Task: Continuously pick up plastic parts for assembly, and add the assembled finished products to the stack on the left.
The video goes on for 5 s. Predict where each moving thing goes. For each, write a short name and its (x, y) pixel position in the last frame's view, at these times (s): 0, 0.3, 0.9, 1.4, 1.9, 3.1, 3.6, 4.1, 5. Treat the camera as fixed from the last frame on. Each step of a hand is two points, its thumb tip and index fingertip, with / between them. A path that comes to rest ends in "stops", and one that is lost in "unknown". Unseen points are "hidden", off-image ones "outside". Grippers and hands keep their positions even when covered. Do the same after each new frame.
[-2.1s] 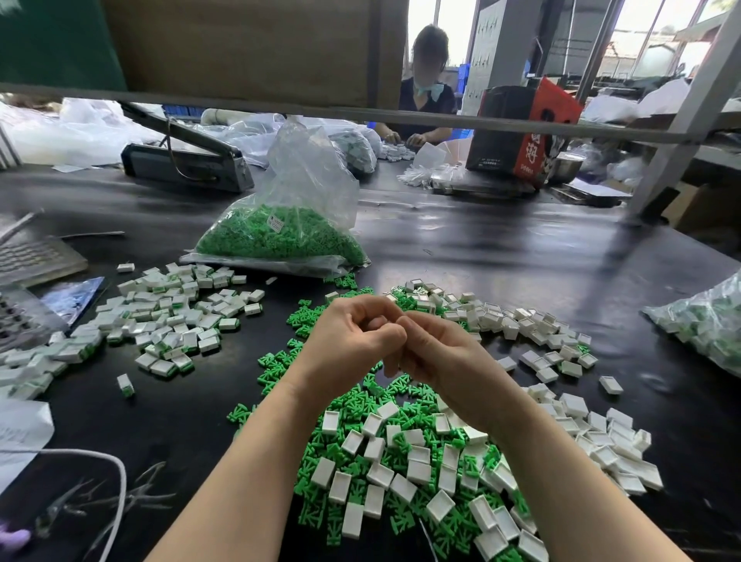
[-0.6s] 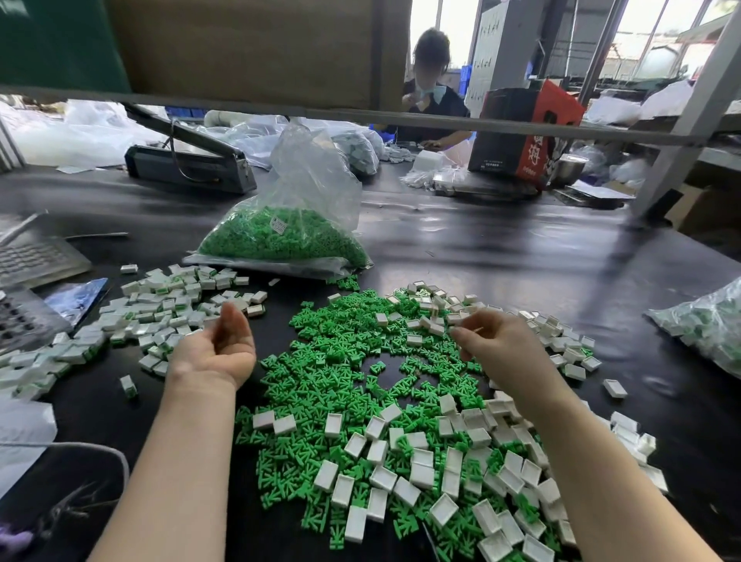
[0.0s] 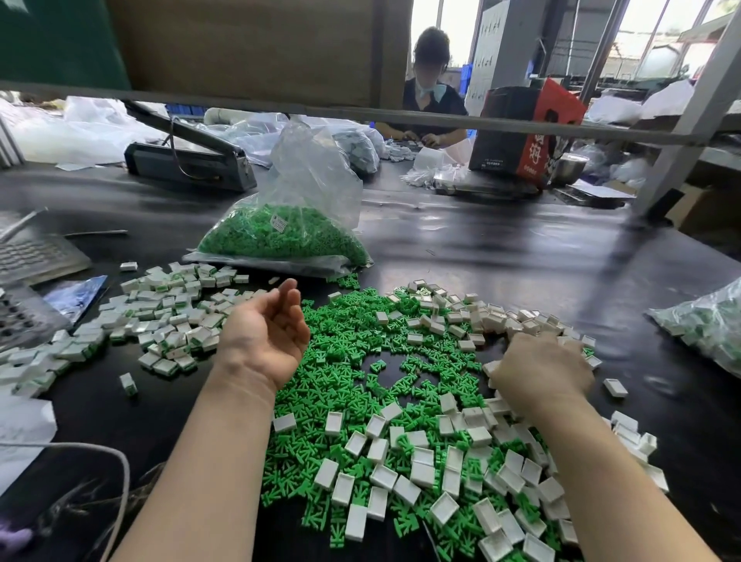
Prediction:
white rectangular plastic shell: hidden (467, 365) (426, 323) (410, 322) (395, 305) (395, 305) (402, 310) (403, 320) (404, 343)
small green plastic insert: hidden hidden hidden hidden hidden (424, 307) (421, 308) (413, 321) (409, 344)
left hand: (283, 294)/(299, 283) (328, 296)/(347, 292) (402, 339)/(410, 329) (424, 331)/(422, 313) (405, 315)/(403, 300) (403, 307)/(403, 293) (410, 314)/(398, 311) (406, 326)/(399, 318) (400, 345)/(407, 350)
right hand: (504, 359)/(518, 350) (465, 361)/(467, 356) (433, 335)/(431, 325) (413, 349)/(408, 333) (396, 371)/(392, 366) (424, 314)/(421, 304) (423, 310)/(424, 302) (415, 323)/(415, 317) (407, 343)/(418, 369)

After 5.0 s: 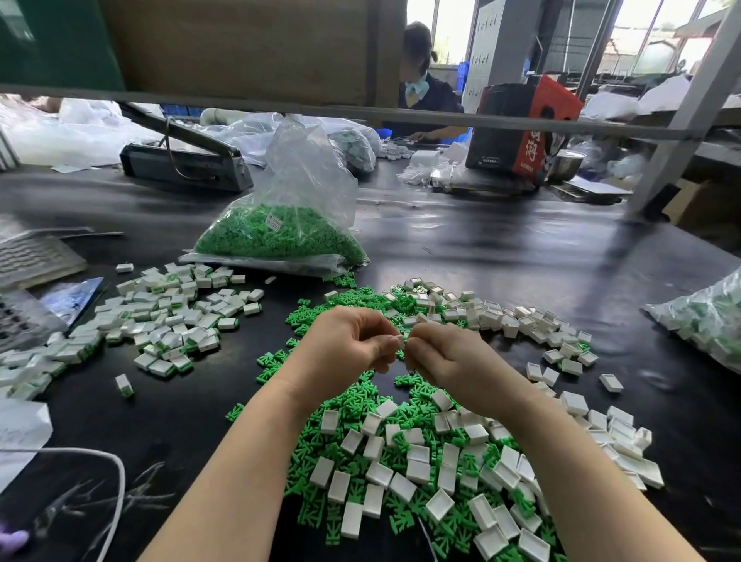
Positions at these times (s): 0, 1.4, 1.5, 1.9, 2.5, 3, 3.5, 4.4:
white rectangular plastic shell: (399, 341) (394, 345) (396, 343) (398, 338) (399, 337) (405, 326) (412, 317) (412, 312)
small green plastic insert: (404, 342) (399, 345) (401, 343) (405, 337) (403, 333) (408, 322) (418, 314) (416, 310)
left hand: (395, 342)/(402, 348) (391, 347)/(406, 345) (392, 347)/(405, 341) (398, 342)/(407, 336) (396, 340)/(407, 336) (401, 327)/(409, 321) (408, 320)/(415, 313) (412, 316)/(415, 313)
right hand: (403, 341)/(414, 366) (397, 350)/(410, 376) (398, 344)/(412, 371) (407, 332)/(411, 368) (403, 335)/(418, 360) (412, 317)/(418, 350) (420, 301)/(391, 327) (419, 298)/(392, 324)

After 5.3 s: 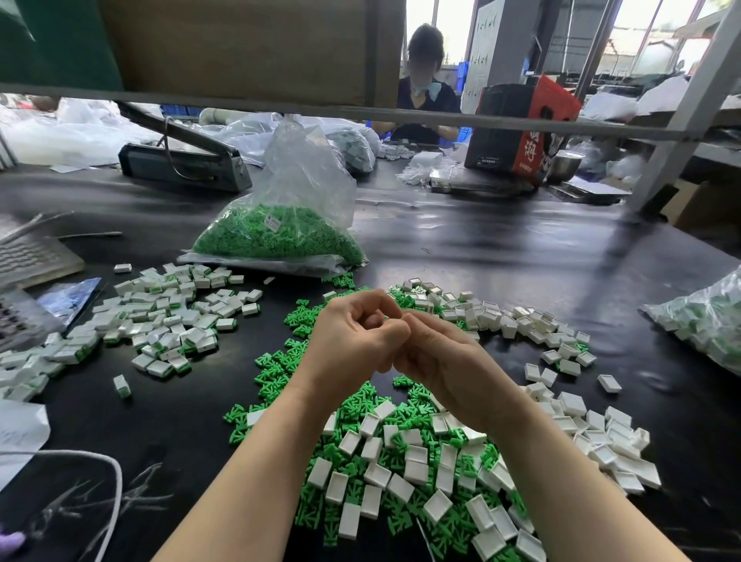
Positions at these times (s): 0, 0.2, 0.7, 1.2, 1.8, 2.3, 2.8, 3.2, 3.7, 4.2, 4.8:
white rectangular plastic shell: hidden hidden hidden hidden hidden hidden (434, 339) (391, 330) (388, 317) (382, 309) (386, 308)
left hand: (398, 330)/(400, 333) (402, 332)/(404, 336) (406, 329)/(405, 333) (403, 329)/(404, 332) (245, 292)/(260, 290) (174, 327)/(209, 301) (360, 302)/(368, 305) (399, 341)/(396, 336) (403, 326)/(399, 317) (385, 311)/(378, 301) (390, 310)/(387, 302)
right hand: (403, 316)/(376, 334) (404, 318)/(371, 322) (401, 318)/(371, 323) (397, 316)/(367, 325) (443, 312)/(438, 323) (446, 342)/(462, 340) (424, 338)/(433, 337) (398, 346)/(406, 328) (395, 369)/(391, 369) (408, 320)/(405, 311) (409, 314)/(410, 306)

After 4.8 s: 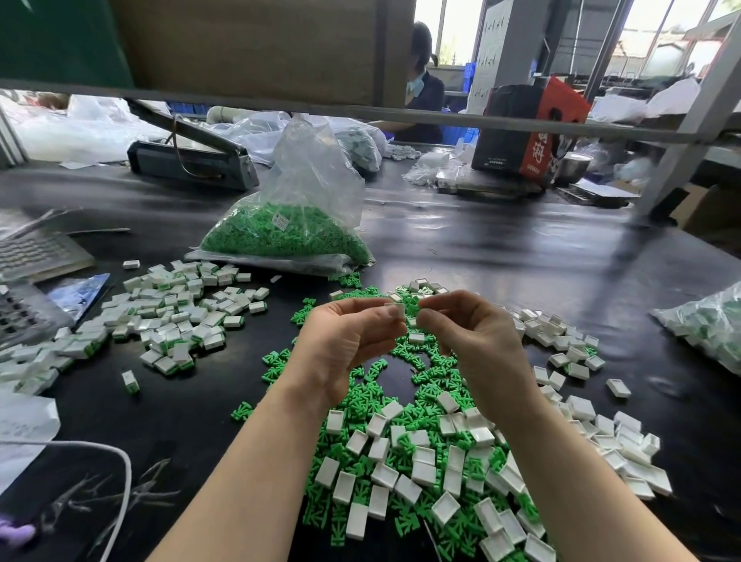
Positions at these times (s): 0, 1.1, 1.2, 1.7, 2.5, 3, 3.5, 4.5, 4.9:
white rectangular plastic shell: (396, 308) (408, 342) (409, 343) (409, 347) (409, 339) (423, 322) (425, 317) (417, 314) hidden
small green plastic insert: (416, 312) (413, 342) (413, 343) (411, 348) (412, 338) (428, 320) (428, 314) (421, 312) hidden
left hand: (401, 311)/(396, 303) (403, 339)/(408, 345) (404, 339)/(409, 345) (404, 348)/(411, 354) (404, 340)/(413, 338) (423, 323)/(428, 324) (421, 316)/(429, 319) (412, 313)/(418, 320) (408, 332)/(411, 334)
right hand: (419, 315)/(420, 308) (412, 341)/(422, 362) (413, 340)/(422, 364) (408, 351)/(426, 374) (408, 343)/(414, 368) (435, 295)/(396, 342) (434, 294)/(405, 326) (423, 298)/(399, 331) (407, 324)/(378, 329)

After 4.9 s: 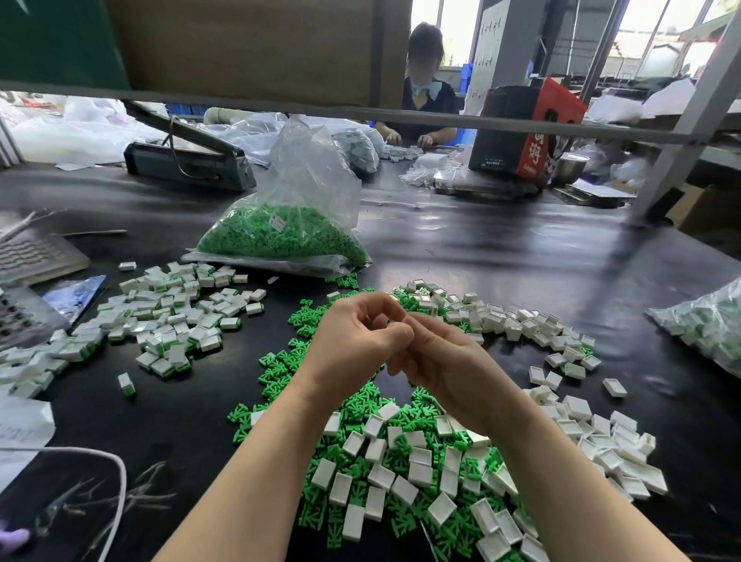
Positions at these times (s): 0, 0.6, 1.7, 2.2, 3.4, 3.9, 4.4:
white rectangular plastic shell: hidden hidden hidden hidden (427, 315) (406, 309) (398, 306)
left hand: (403, 333)/(407, 334) (406, 330)/(409, 331) (364, 290)/(374, 292) (200, 325)/(207, 305) (437, 335)/(436, 306) (418, 324)/(411, 303) (405, 326)/(408, 298)
right hand: (402, 324)/(374, 330) (404, 315)/(375, 325) (413, 311)/(399, 343) (445, 338)/(448, 345) (438, 326)/(432, 301) (429, 364)/(421, 349) (424, 368)/(425, 364)

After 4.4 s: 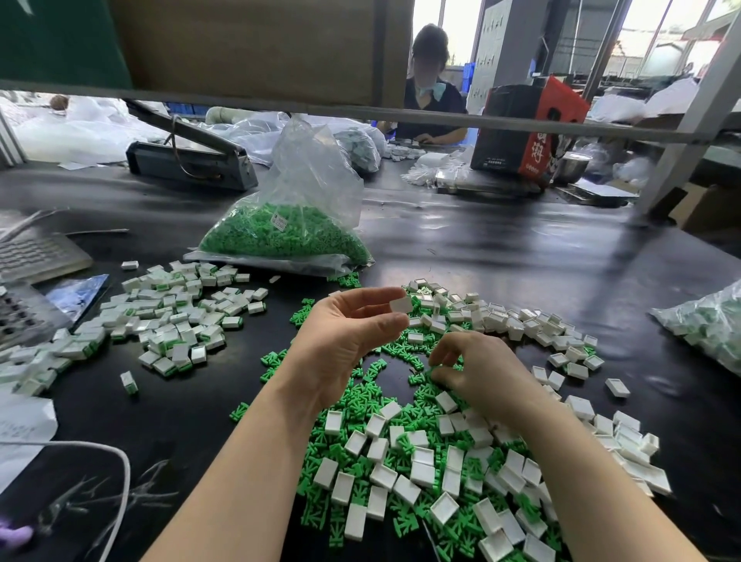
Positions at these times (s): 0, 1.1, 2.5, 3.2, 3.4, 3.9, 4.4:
white rectangular plastic shell: (401, 305) (403, 298) (414, 334) (407, 347) (407, 347) (403, 347) (407, 333)
small green plastic insert: (430, 373) (439, 297) (419, 333) (410, 346) (410, 344) (406, 346) (411, 331)
left hand: (407, 326)/(410, 297) (404, 302)/(405, 302) (413, 332)/(414, 332) (404, 346)/(402, 363) (403, 346)/(399, 362) (396, 353)/(386, 365) (403, 337)/(412, 340)
right hand: (426, 367)/(427, 364) (440, 301)/(434, 289) (420, 334)/(431, 357) (407, 351)/(416, 373) (406, 350)/(420, 373) (404, 358)/(422, 380) (405, 343)/(417, 367)

